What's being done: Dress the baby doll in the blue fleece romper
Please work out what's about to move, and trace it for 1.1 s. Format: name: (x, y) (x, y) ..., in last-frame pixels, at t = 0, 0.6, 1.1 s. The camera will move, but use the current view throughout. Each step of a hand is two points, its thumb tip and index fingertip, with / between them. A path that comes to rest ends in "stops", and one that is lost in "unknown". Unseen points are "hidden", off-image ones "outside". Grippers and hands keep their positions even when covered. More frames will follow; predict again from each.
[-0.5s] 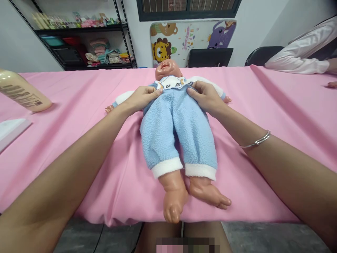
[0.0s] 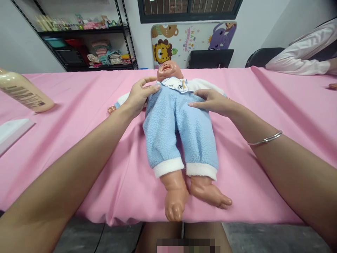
right hand: (186, 105)/(190, 103) (189, 98)/(198, 105) (189, 103)/(194, 104)

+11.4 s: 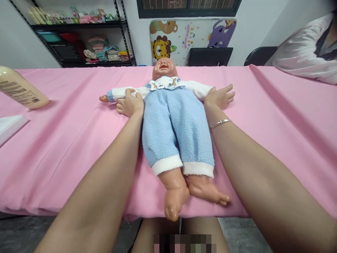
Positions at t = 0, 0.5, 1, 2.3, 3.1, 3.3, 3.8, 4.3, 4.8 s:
blue fleece romper: (174, 121) (174, 121) (175, 121) (174, 118) (171, 117) (171, 114) (171, 117) (172, 118) (172, 120)
left hand: (137, 95)/(135, 93) (132, 96)/(133, 93) (141, 108)/(146, 100) (143, 103)/(140, 94) (141, 97)/(143, 97) (148, 94)/(144, 102) (147, 95)/(146, 101) (145, 93)/(143, 102) (144, 98)/(141, 104)

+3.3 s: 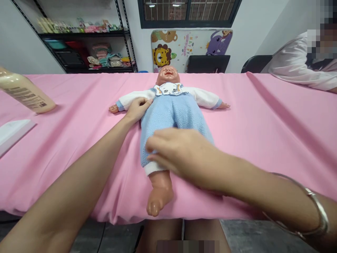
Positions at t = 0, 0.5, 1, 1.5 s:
right hand: (153, 162)/(160, 159) (204, 173)/(204, 182) (180, 108)/(178, 93) (191, 98)/(192, 107)

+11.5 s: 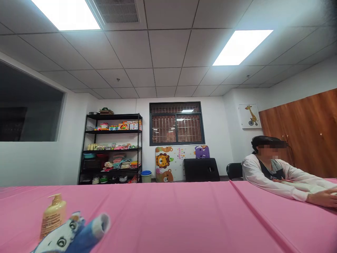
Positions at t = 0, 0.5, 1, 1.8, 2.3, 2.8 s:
baby doll in white top: hidden hidden outside (183, 238) (183, 232) (183, 239)

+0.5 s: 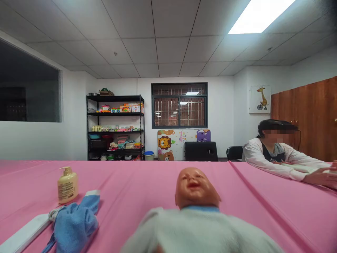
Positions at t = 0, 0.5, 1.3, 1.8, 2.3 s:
baby doll in white top: hidden (182, 226) (181, 203) (181, 199) (181, 204)

